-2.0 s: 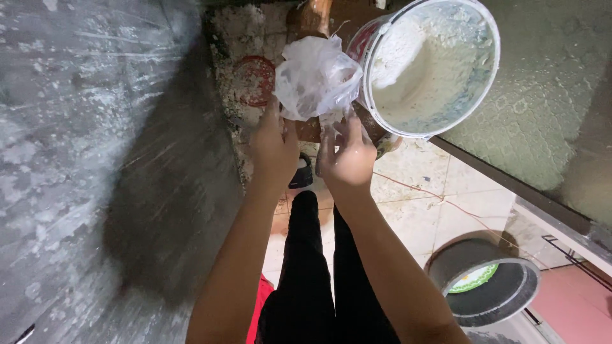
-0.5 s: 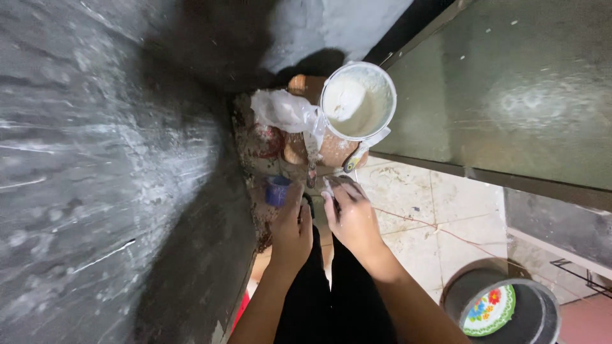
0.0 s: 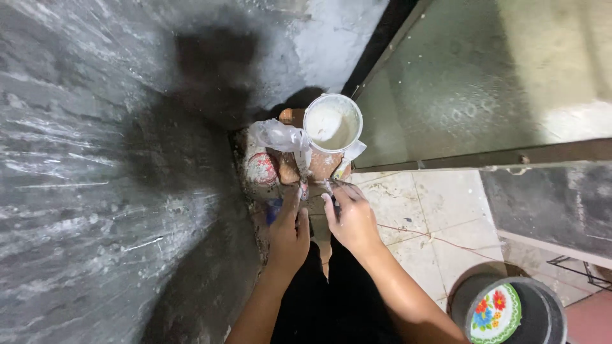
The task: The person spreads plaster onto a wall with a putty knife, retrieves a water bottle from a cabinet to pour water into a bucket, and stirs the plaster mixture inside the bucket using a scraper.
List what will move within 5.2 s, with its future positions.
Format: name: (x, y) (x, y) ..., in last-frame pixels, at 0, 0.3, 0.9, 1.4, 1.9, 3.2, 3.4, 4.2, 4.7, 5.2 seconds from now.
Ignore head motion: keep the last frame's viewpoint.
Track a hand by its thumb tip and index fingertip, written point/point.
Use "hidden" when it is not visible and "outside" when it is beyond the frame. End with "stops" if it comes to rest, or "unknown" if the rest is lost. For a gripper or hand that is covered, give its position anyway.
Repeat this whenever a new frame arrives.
left hand: (305, 210)/(297, 189) (315, 219)/(310, 193) (356, 246)/(356, 212) (463, 275)/(477, 239) outside outside outside outside outside outside
right hand: (327, 197)/(329, 186) (346, 210)/(351, 194) (397, 241)/(407, 220) (545, 283)/(571, 252) outside outside outside outside outside outside

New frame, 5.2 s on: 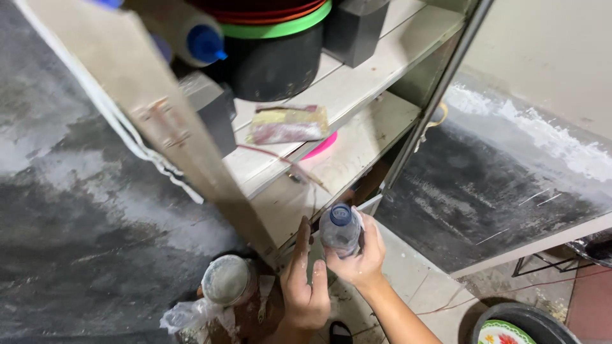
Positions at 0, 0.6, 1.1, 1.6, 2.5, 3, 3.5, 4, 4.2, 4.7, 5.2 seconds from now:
clear plastic water bottle: (340, 231) (259, 293) (217, 315) (227, 310) (261, 300) (259, 300) (262, 302) (257, 305) (256, 304) (252, 297) (250, 299)
left hand: (317, 263)/(304, 226) (199, 326)/(191, 292) outside/(144, 324) outside/(164, 327) (226, 314)/(221, 303) (225, 310)/(218, 298) (223, 307)/(215, 296) (223, 308)/(215, 298) (222, 309)/(214, 298) (218, 309)/(213, 299) (207, 324)/(203, 312)
right hand: (329, 243)/(354, 208) (226, 313)/(250, 271) (178, 339)/(200, 294) (196, 325)/(209, 287) (241, 304)/(246, 281) (241, 302)/(244, 280) (244, 303)/(251, 282) (241, 307)/(245, 285) (240, 307)/(243, 285) (233, 302)/(239, 278) (231, 309)/(238, 284)

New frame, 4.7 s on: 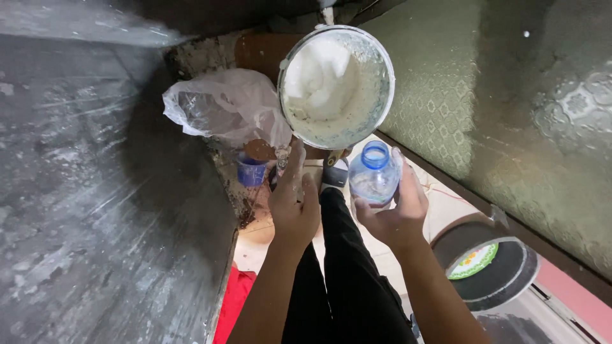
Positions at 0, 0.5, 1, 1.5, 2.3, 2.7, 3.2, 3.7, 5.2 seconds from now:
clear plastic water bottle: (374, 178) (395, 214) (436, 332) outside hidden hidden hidden hidden hidden
left hand: (308, 176)/(301, 146) (313, 260)/(306, 223) outside outside unknown
right hand: (354, 193)/(396, 151) (378, 250)/(427, 210) outside outside unknown

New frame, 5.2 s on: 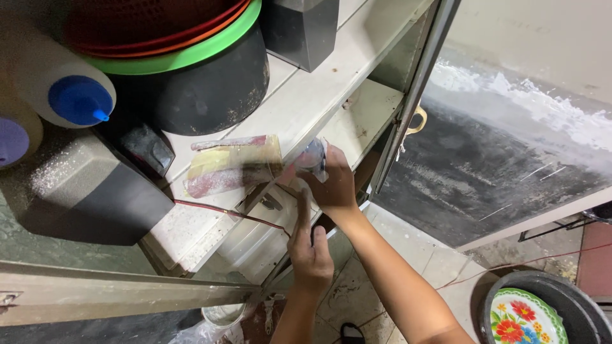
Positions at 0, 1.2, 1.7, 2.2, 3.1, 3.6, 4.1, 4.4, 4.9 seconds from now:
left hand: (315, 229)/(305, 192) (292, 323)/(287, 284) outside/(235, 329) outside outside outside outside outside/(198, 336) (221, 336)/(215, 328)
right hand: (297, 173)/(317, 142) (332, 255)/(339, 226) (311, 303)/(311, 272) outside/(252, 328) outside outside/(203, 326) (230, 332)/(226, 323) (231, 325)/(229, 314) (257, 319)/(259, 314)

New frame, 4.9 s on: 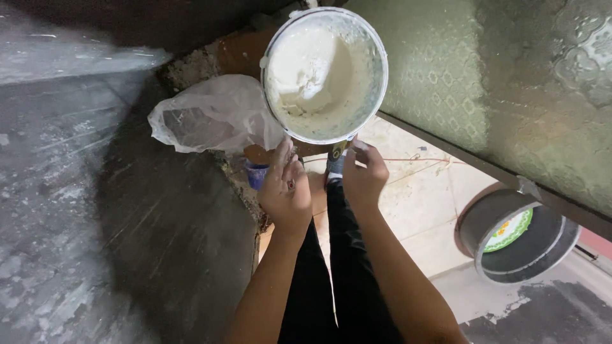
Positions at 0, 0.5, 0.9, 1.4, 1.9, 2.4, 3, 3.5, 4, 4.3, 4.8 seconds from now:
white plaster bucket: (324, 75) (324, 75) (324, 75) (325, 74) (321, 72) (319, 74) (313, 86) (312, 87) (313, 86) (314, 89) (307, 80)
scraper with black and yellow handle: (338, 151) (348, 144) (382, 128) (343, 91) (314, 87) hidden hidden (292, 129) (288, 109) (302, 101) (326, 86)
left hand: (297, 164)/(285, 141) (306, 164)/(292, 144) (275, 142)/(262, 122) (270, 74)/(258, 55) (266, 76)/(256, 55) (264, 79)/(252, 59) (260, 113)/(248, 94) (260, 114)/(246, 93) (259, 120)/(247, 94) (262, 120)/(248, 98) (252, 109)/(239, 91)
right hand: (352, 149)/(358, 142) (337, 137)/(351, 140) (373, 159)/(375, 156) (359, 132)/(366, 106) (327, 101)/(325, 95) (339, 96)/(346, 92) (328, 120)/(314, 83) (307, 147)/(309, 132) (293, 120)/(295, 115) (326, 107)/(330, 108) (340, 110)/(347, 102)

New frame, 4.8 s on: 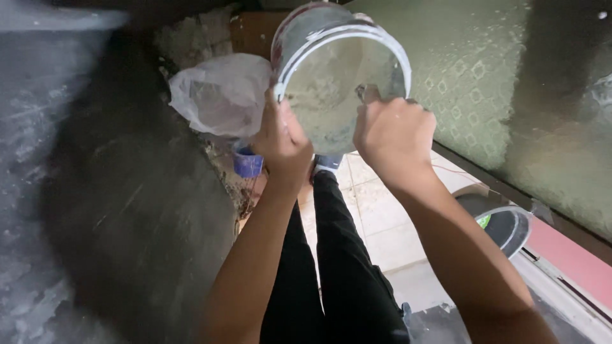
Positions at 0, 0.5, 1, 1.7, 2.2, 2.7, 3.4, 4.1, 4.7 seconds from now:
white plaster bucket: (340, 81) (339, 81) (333, 73) (340, 83) (343, 80) (340, 76) (335, 76) stops
scraper with black and yellow handle: (360, 91) (323, 118) (312, 99) (316, 109) (318, 116) (350, 103) (332, 70) (310, 98) (312, 96)
left hand: (284, 108)/(273, 88) (294, 116)/(277, 96) (278, 100)/(264, 81) (288, 106)/(273, 86) (295, 108)/(277, 85) (286, 98)/(270, 78) (282, 89)/(268, 70) stops
right hand: (371, 117)/(376, 109) (328, 114)/(336, 134) (329, 115)/(328, 113) (363, 86)/(379, 99) (324, 111)/(328, 129) (359, 97)/(343, 92) (355, 91)/(341, 68) (322, 109)/(323, 104) (332, 103)/(333, 105)

